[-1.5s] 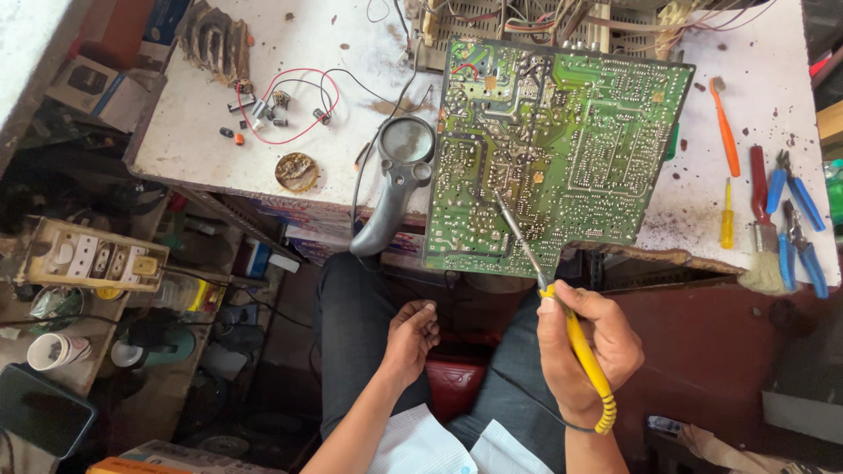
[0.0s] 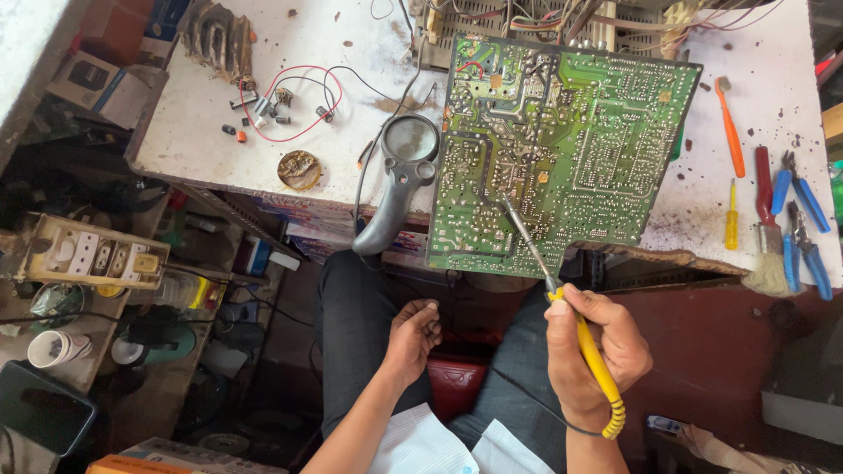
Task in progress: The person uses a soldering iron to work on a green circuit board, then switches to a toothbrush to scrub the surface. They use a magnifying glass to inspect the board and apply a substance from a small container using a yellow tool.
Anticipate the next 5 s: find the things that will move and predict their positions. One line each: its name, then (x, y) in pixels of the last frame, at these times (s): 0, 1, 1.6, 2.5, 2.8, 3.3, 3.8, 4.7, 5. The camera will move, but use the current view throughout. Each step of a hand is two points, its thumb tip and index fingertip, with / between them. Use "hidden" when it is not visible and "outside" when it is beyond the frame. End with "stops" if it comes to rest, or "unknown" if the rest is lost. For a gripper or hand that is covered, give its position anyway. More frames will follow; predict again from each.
yellow-handled soldering iron: (564, 307) (560, 307) (576, 315) (582, 301) (582, 299) (587, 299) (601, 300) (596, 281) (590, 279)
right hand: (560, 303)/(569, 293) (556, 306)/(564, 297) (571, 309)/(583, 301) (572, 292)/(585, 280) (574, 291)/(586, 279) (580, 290)/(592, 278) (597, 293)/(607, 288) (587, 280)/(600, 268) (581, 275)/(593, 261)

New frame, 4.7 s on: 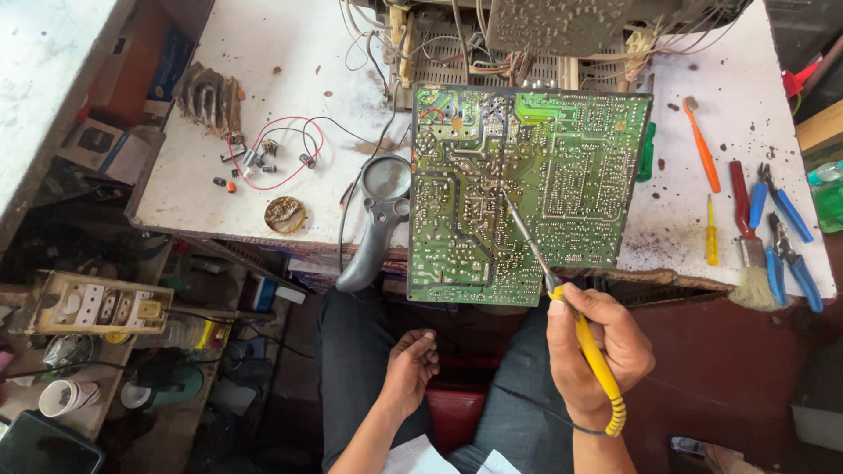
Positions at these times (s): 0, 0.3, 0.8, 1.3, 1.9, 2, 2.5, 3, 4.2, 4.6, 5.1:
yellow-handled soldering iron: (566, 305) (559, 304) (546, 305) (544, 304) (543, 306) (543, 306) (546, 304) (545, 304) (730, 327) (729, 325) (745, 333)
right hand: (558, 305)/(570, 292) (551, 300)/(560, 287) (537, 297)/(548, 286) (535, 298)/(546, 286) (532, 298)/(544, 288) (532, 299)/(544, 289) (535, 297)/(547, 287) (536, 295)/(547, 287) (723, 308)/(729, 303) (722, 308)/(729, 304) (739, 318)/(744, 313)

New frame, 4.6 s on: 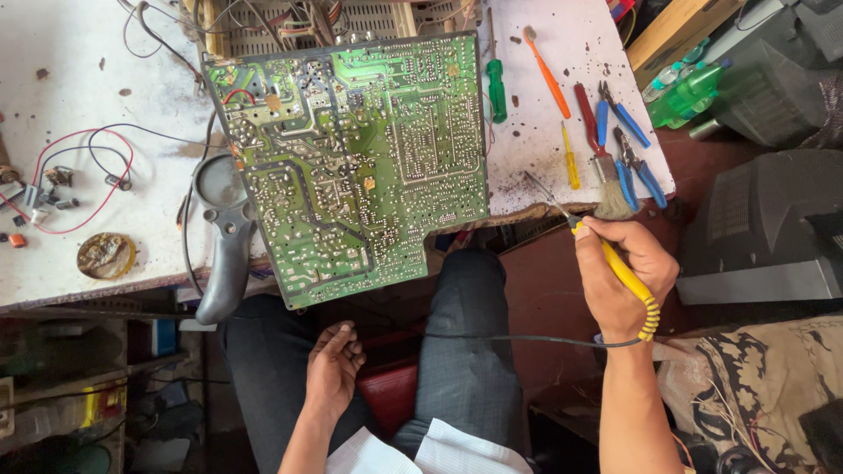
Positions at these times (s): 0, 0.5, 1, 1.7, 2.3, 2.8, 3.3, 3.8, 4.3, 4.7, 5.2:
yellow-handled soldering iron: (594, 241) (608, 243) (635, 241) (640, 238) (481, 278) (434, 270) (435, 270) (431, 274) (505, 241) (663, 204) (590, 175)
right hand: (586, 227)/(590, 221) (602, 231)/(604, 226) (629, 225)/(633, 222) (637, 221)/(640, 222) (480, 273)/(488, 264) (428, 266)/(431, 251) (426, 265)/(430, 250) (423, 267)/(425, 255) (512, 237)/(515, 235) (671, 189)/(657, 176) (563, 168)/(574, 160)

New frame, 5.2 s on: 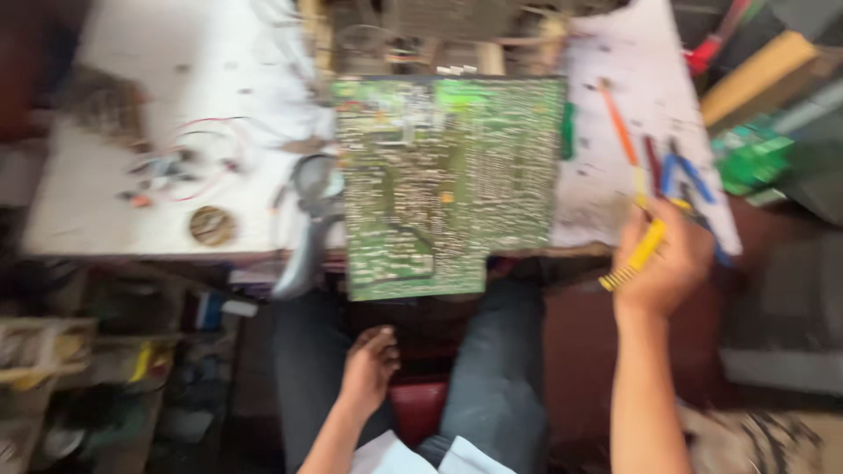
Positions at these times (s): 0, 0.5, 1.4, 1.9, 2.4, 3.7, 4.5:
yellow-handled soldering iron: (663, 221) (520, 224) (508, 225) (505, 229) (660, 222) (510, 287) (506, 287)
small yellow screwdriver: (640, 191) (472, 208) (466, 209) (465, 212) (629, 204) (601, 220) (601, 220)
right hand: (636, 211)/(648, 205) (494, 238)/(511, 227) (479, 235)/(496, 230) (468, 236)/(484, 229) (626, 222)/(649, 215) (507, 282)/(505, 266) (506, 282)/(503, 268)

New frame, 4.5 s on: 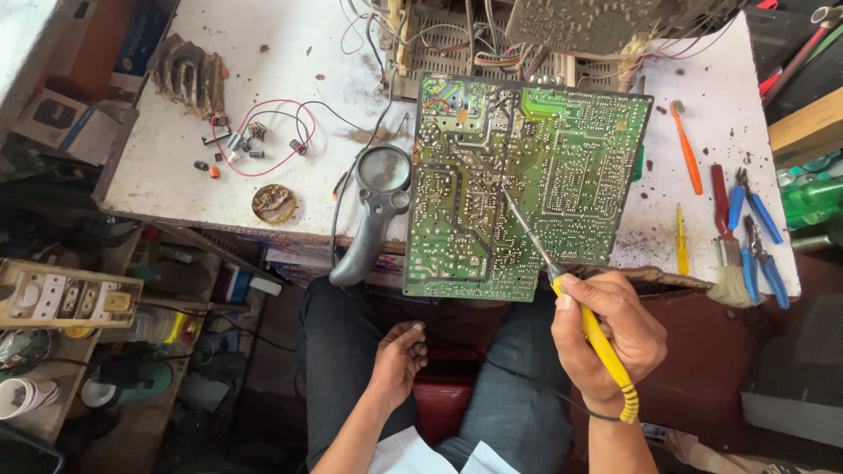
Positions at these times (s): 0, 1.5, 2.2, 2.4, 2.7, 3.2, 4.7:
yellow-handled soldering iron: (570, 298) (571, 299) (570, 300) (570, 299) (577, 302) (568, 300) (615, 300)
right hand: (570, 293)/(571, 278) (567, 293)/(569, 277) (565, 292)/(569, 278) (568, 293)/(570, 276) (573, 294)/(575, 278) (566, 293)/(568, 277) (617, 306)/(624, 290)

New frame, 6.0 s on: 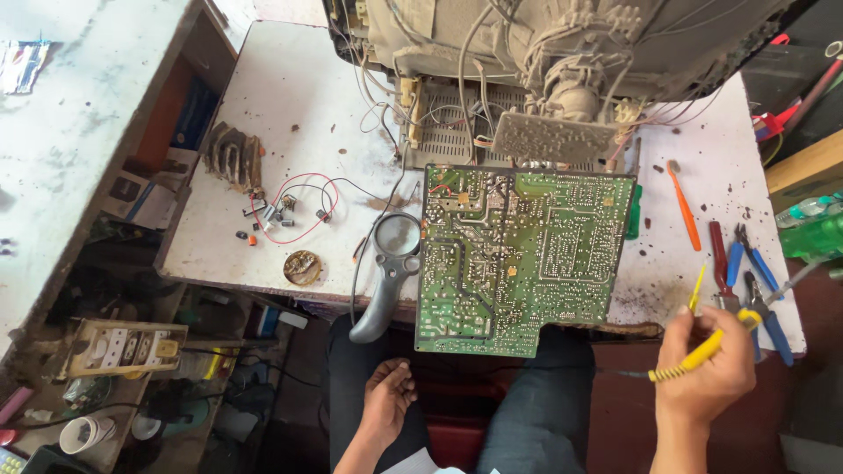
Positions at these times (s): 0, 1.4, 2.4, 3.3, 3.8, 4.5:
yellow-handled soldering iron: (742, 321) (584, 252) (566, 248) (730, 311) (604, 277) (614, 262)
small yellow screwdriver: (695, 295) (527, 236) (517, 227) (677, 292) (677, 292) hidden
right hand: (682, 312)/(696, 317) (527, 253)/(555, 253) (516, 249)/(537, 249) (727, 333)/(725, 302) (620, 280)/(606, 261) (637, 258)/(616, 246)

